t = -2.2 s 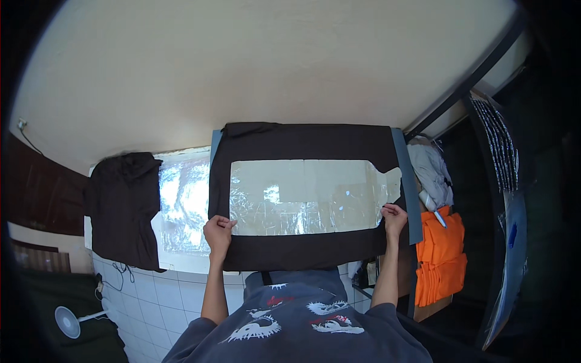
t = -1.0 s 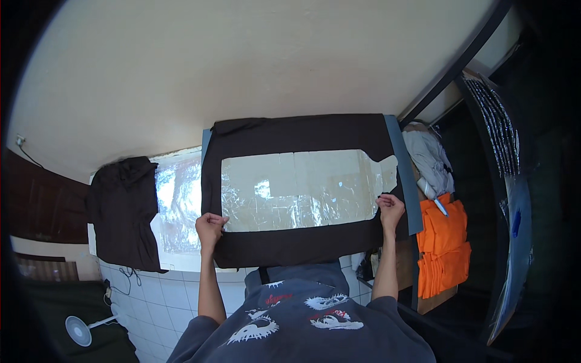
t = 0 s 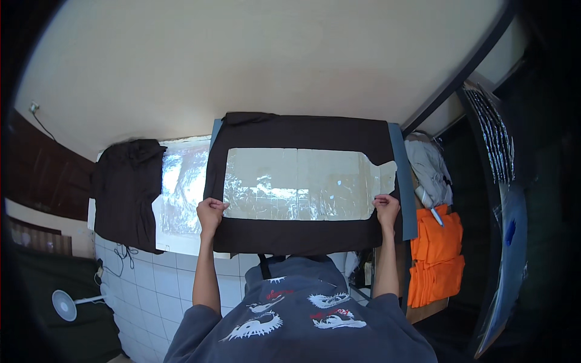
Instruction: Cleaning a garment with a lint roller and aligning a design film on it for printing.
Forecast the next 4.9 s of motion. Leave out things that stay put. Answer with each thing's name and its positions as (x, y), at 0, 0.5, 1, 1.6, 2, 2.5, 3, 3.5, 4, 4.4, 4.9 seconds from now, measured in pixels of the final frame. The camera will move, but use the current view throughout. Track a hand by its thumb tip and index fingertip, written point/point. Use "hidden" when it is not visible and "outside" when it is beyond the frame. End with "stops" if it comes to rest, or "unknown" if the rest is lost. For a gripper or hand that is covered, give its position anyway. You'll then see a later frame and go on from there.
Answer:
left hand: (227, 204)/(221, 207) (223, 216)/(218, 221) (251, 225)/(231, 210) (247, 232)/(221, 218) (220, 242)/(215, 246) (246, 265)/(242, 262) (221, 263)/(224, 253) (209, 219)/(214, 216) (244, 197)/(236, 187) (271, 215)/(269, 200) (288, 203)/(285, 194)
right hand: (375, 203)/(376, 199) (375, 202)/(377, 198) (368, 208)/(373, 201) (378, 215)/(384, 208) (394, 237)/(401, 238) (396, 238)/(402, 240) (405, 233)/(407, 237) (412, 218)/(415, 230) (407, 210)/(409, 210) (387, 214)/(388, 202) (393, 204)/(396, 199)

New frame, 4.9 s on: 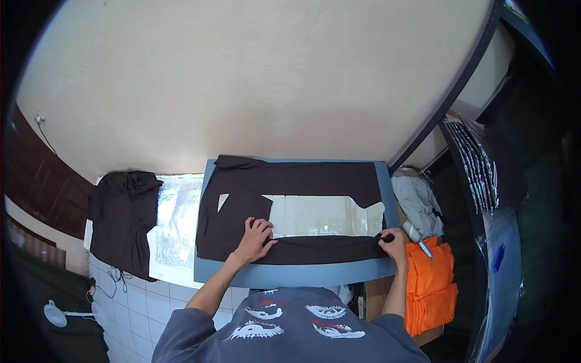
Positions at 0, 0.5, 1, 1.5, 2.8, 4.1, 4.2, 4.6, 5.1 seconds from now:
left hand: (275, 243)/(272, 234) (274, 238)/(267, 232) (273, 250)/(271, 236) (277, 269)/(268, 245) (240, 235)/(236, 233) (210, 224)/(231, 230) (208, 224)/(231, 230) (204, 226)/(234, 230) (225, 236)/(228, 232)
right hand: (380, 241)/(383, 236) (379, 233)/(382, 233) (375, 234)/(383, 230) (321, 260)/(322, 247) (295, 220)/(294, 215) (245, 263)/(248, 258) (243, 266)/(250, 261) (240, 265)/(257, 264) (243, 257)/(247, 260)

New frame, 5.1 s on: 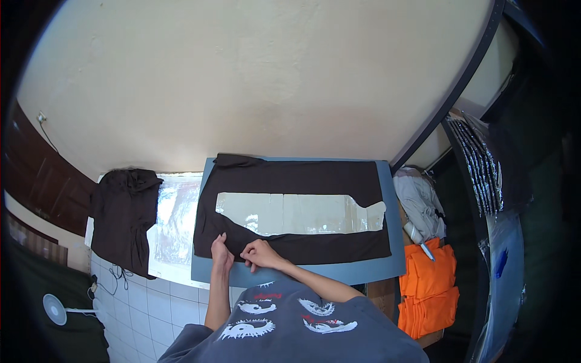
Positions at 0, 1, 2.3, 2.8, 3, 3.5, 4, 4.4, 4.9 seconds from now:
left hand: (224, 234)/(227, 230) (217, 233)/(216, 235) (215, 225)/(207, 220) (216, 214)/(208, 208) (219, 216)/(210, 207) (218, 218)/(209, 210) (219, 224)/(213, 213) (245, 237)/(234, 218) (249, 219)/(236, 203)
right hand: (240, 255)/(245, 259) (250, 243)/(253, 247) (251, 238)/(261, 233) (259, 230)/(261, 227) (259, 231)/(264, 225) (261, 229)/(271, 223) (258, 238)/(267, 226) (244, 251)/(245, 231) (319, 208)/(323, 198)

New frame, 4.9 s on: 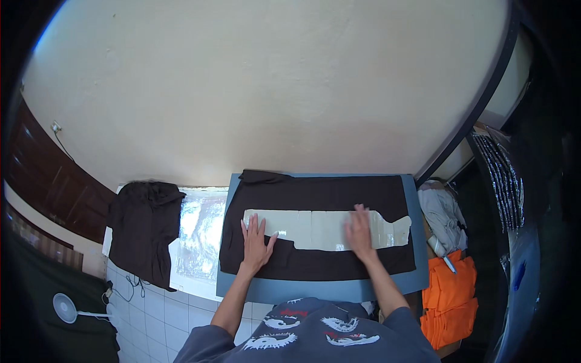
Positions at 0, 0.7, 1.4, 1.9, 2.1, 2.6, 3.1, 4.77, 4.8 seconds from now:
dark brown T-shirt: (318, 197) (319, 210) (322, 213) (321, 215) (318, 247) stops
glossy cardboard folding template: (322, 231) (326, 240) (331, 244) stops
left hand: (276, 236)/(264, 220) (278, 242)/(264, 224) (251, 183)/(241, 187) (229, 229)/(229, 219) (214, 268)/(214, 261) (229, 235)/(226, 240) (231, 219)/(226, 225) (248, 252)/(241, 252) (248, 252)/(242, 252)
right hand: (346, 224)/(350, 214) (368, 239)/(373, 225) (399, 195)/(406, 184) (417, 224)/(419, 218) (419, 257)/(421, 248) (413, 254)/(417, 253) (408, 253)/(414, 252) (409, 249)/(416, 244) (409, 249)/(416, 244)

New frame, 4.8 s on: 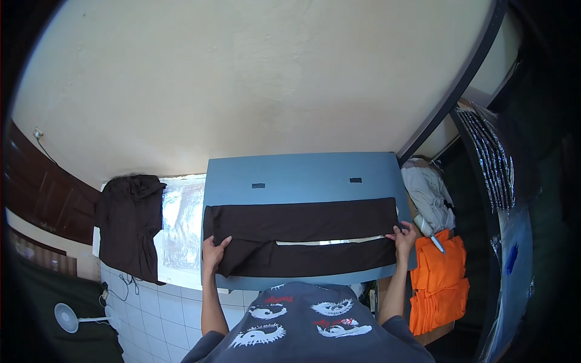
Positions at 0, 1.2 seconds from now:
left hand: (229, 238)/(224, 238) (299, 221)/(288, 201)
right hand: (395, 227)/(401, 222) (325, 216)/(334, 202)

